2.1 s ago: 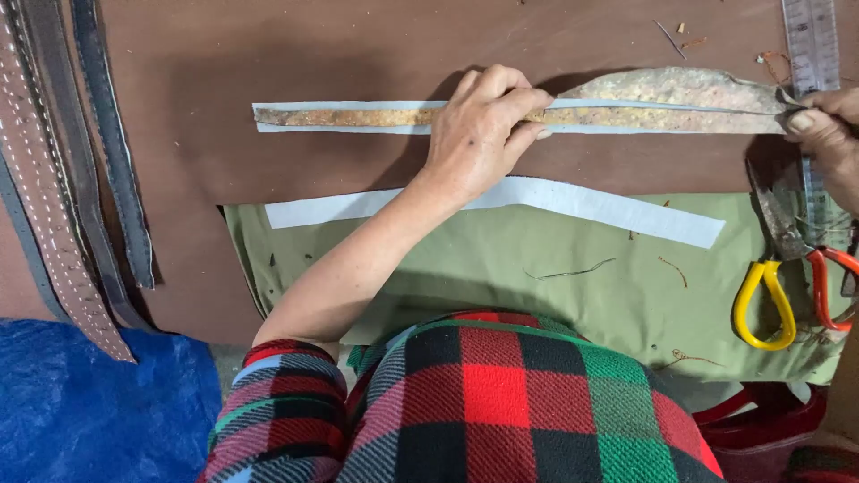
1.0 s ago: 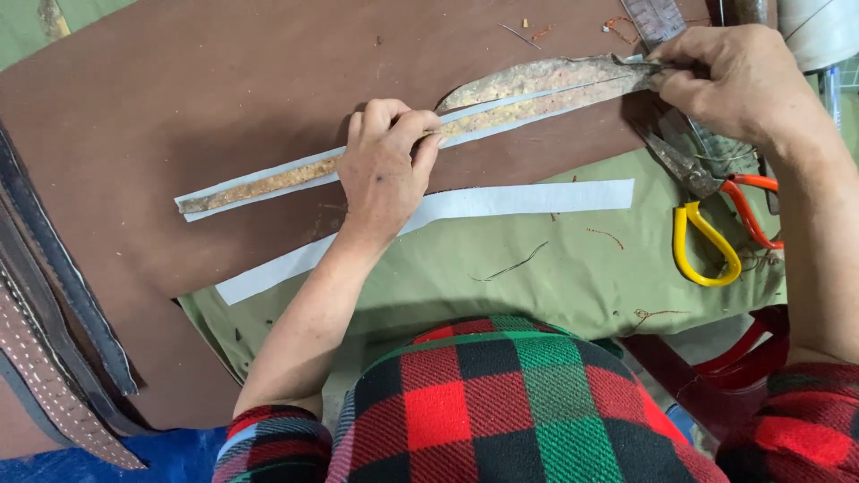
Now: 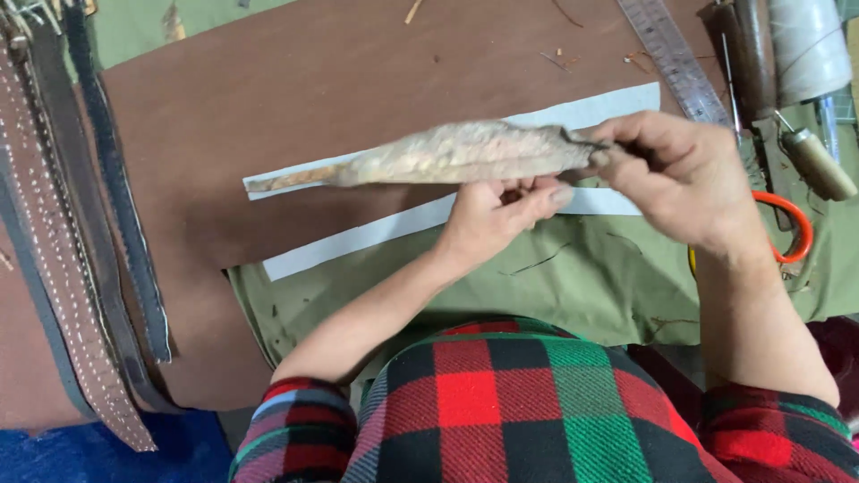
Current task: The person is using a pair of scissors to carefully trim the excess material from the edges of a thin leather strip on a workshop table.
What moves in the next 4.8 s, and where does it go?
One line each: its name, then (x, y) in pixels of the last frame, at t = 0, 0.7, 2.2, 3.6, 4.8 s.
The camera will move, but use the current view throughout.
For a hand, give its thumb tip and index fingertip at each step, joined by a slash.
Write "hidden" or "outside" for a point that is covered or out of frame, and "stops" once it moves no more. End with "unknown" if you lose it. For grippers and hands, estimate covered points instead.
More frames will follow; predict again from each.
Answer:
scissors with yellow and orange handles: (776, 221) (725, 204) (768, 252) (546, 232) (557, 245)
leaf-shaped mottled grey leather piece: (470, 153) (415, 156) (394, 168) (432, 172) (441, 183)
left hand: (554, 189)/(562, 204) (489, 148)/(504, 160) (465, 148)/(480, 173) (506, 160)/(514, 184) (532, 181)/(537, 178)
right hand: (596, 155)/(583, 140) (761, 229)/(764, 187) (740, 275)/(782, 223) (545, 283)/(542, 211) (534, 261)/(532, 245)

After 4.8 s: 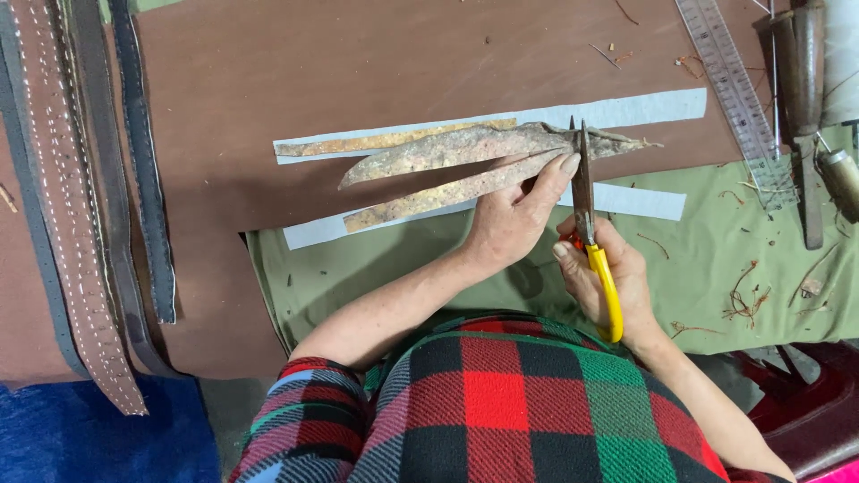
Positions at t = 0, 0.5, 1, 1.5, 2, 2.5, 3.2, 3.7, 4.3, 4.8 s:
scissors with yellow and orange handles: (588, 235) (586, 241) (590, 246) (589, 247) (591, 247) (589, 245) (637, 267) (631, 252) (615, 235) (585, 220)
leaf-shaped mottled grey leather piece: (483, 158) (482, 168) (485, 171) (483, 185) (482, 182) (481, 181) (504, 238) (520, 229) (547, 117) (561, 137)
left hand: (579, 163)/(580, 162) (574, 178)/(578, 181) (571, 184)/(578, 179) (581, 197)/(588, 203) (585, 192)/(591, 200) (590, 192)/(582, 215) (483, 150)/(501, 151) (555, 187)/(545, 196) (525, 77)/(516, 91) (544, 116)/(535, 117)
right hand: (558, 251)/(558, 235) (555, 255)/(559, 229) (557, 252)/(565, 246) (557, 259)/(565, 238) (559, 252)/(560, 246) (558, 248)/(562, 244) (630, 287)/(605, 277) (632, 321)/(600, 233) (613, 256)/(571, 232) (582, 271)/(562, 212)

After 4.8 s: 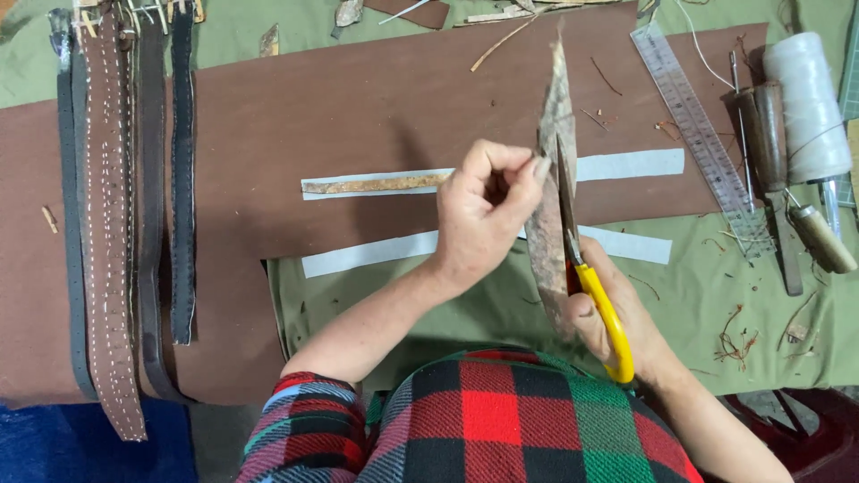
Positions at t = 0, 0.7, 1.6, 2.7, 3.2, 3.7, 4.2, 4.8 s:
scissors with yellow and orange handles: (577, 255) (586, 246) (582, 249) (774, 274) stops
leaf-shaped mottled grey leather piece: (553, 181) (570, 225) (556, 213) hidden hidden hidden hidden hidden
thin mottled tan leather strip: hidden hidden hidden (523, 179) (527, 193) (545, 168) (498, 125) (457, 103)
left hand: (539, 163)/(532, 165) (562, 205)/(552, 198) (543, 184)/(536, 183) (512, 140)/(487, 138) (541, 144)/(510, 121) (558, 119)/(538, 127) (465, 92)/(477, 84) (456, 106)/(468, 117)
right hand: (575, 302)/(557, 250) (580, 278)/(561, 246) (571, 278)/(563, 248) (737, 298)/(782, 272) (764, 296)/(809, 274) (651, 247)/(669, 215) (546, 158)/(547, 183) (509, 141)/(508, 155)

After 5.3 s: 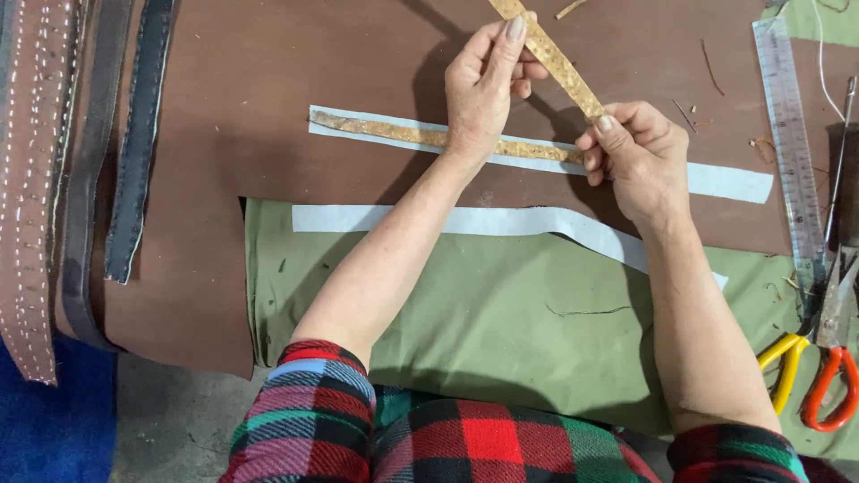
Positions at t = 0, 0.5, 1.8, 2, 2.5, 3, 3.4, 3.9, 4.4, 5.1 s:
thin mottled tan leather strip: (550, 56) (555, 38) (561, 40) (559, 39) (565, 42) (577, 41) (590, 35) (586, 43) (580, 53) (570, 57)
left hand: (519, 28)/(534, 32) (528, 37)/(552, 37) (556, 54)/(559, 61) (559, 57)/(572, 37) (564, 65)/(574, 23) (566, 66)/(583, 26) (581, 73)/(601, 30) (582, 79)/(584, 78) (578, 70)/(580, 67) (566, 68)/(571, 65)
right hand: (598, 117)/(594, 121) (610, 111)/(605, 119) (610, 112)/(586, 112) (601, 117)/(599, 110) (601, 120)/(602, 107) (602, 117)/(596, 113) (606, 117)/(592, 113) (591, 124)/(587, 125) (624, 107)/(620, 106) (821, 345)/outside

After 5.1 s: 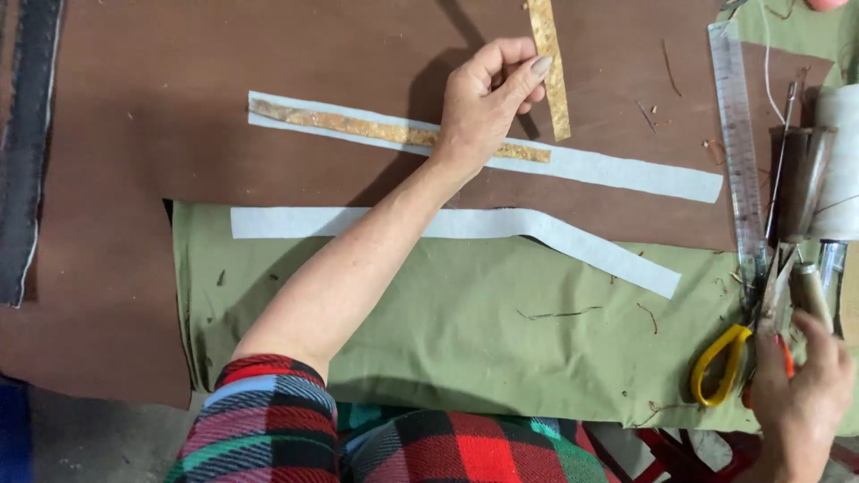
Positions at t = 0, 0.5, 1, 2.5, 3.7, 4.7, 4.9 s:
scissors with yellow and orange handles: (765, 319) (765, 322) (792, 356) (856, 97) (828, 123) (757, 127) (768, 131)
thin mottled tan leather strip: (548, 51) (553, 50) (553, 44) outside outside outside outside
left hand: (542, 62)/(545, 60) (548, 64)/(550, 60) (550, 64)/(551, 55) outside outside outside outside
right hand: (763, 334)/(801, 311) (725, 356)/(775, 330) (768, 385)/(804, 352) (789, 115)/(821, 53) (736, 148)/(759, 82) (678, 195)/(717, 80) (693, 195)/(718, 82)

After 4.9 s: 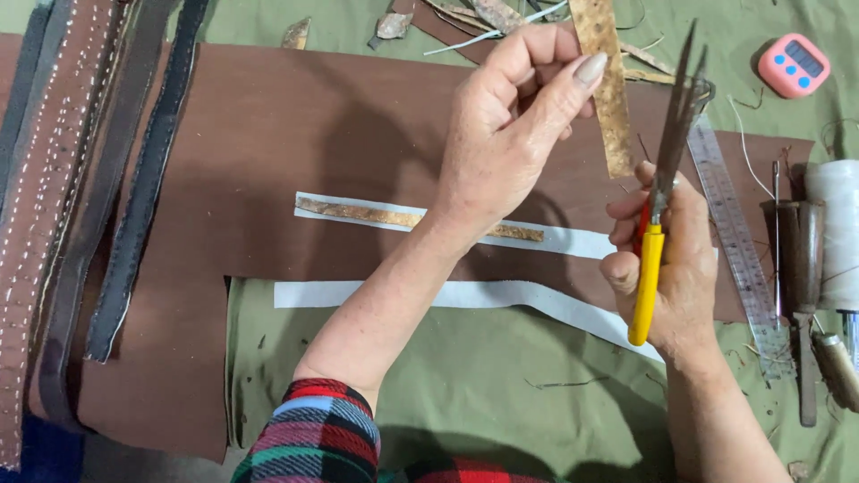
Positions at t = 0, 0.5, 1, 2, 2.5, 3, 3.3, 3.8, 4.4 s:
scissors with yellow and orange handles: (658, 212) (630, 211) (640, 209) (636, 211) (640, 210) (635, 213) (637, 216) (640, 210) (637, 219)
thin mottled tan leather strip: (601, 56) (610, 61) (617, 69) (629, 83) (629, 85) (634, 87) (635, 91) (635, 88) (638, 96)
left hand: (591, 64)/(591, 75) (602, 75)/(601, 89) (606, 85)/(605, 82) (616, 113)/(610, 108) (618, 111)/(622, 107) (623, 118)/(617, 115) (630, 118)/(627, 116) (627, 117)/(620, 126) (629, 125)/(620, 122)
right hand: (616, 262)/(642, 170) (582, 271)/(625, 179) (587, 270)/(642, 175) (584, 268)/(634, 189) (592, 256)/(633, 189) (584, 261)/(631, 196) (588, 250)/(635, 189) (581, 264)/(638, 184) (580, 262)/(634, 191)

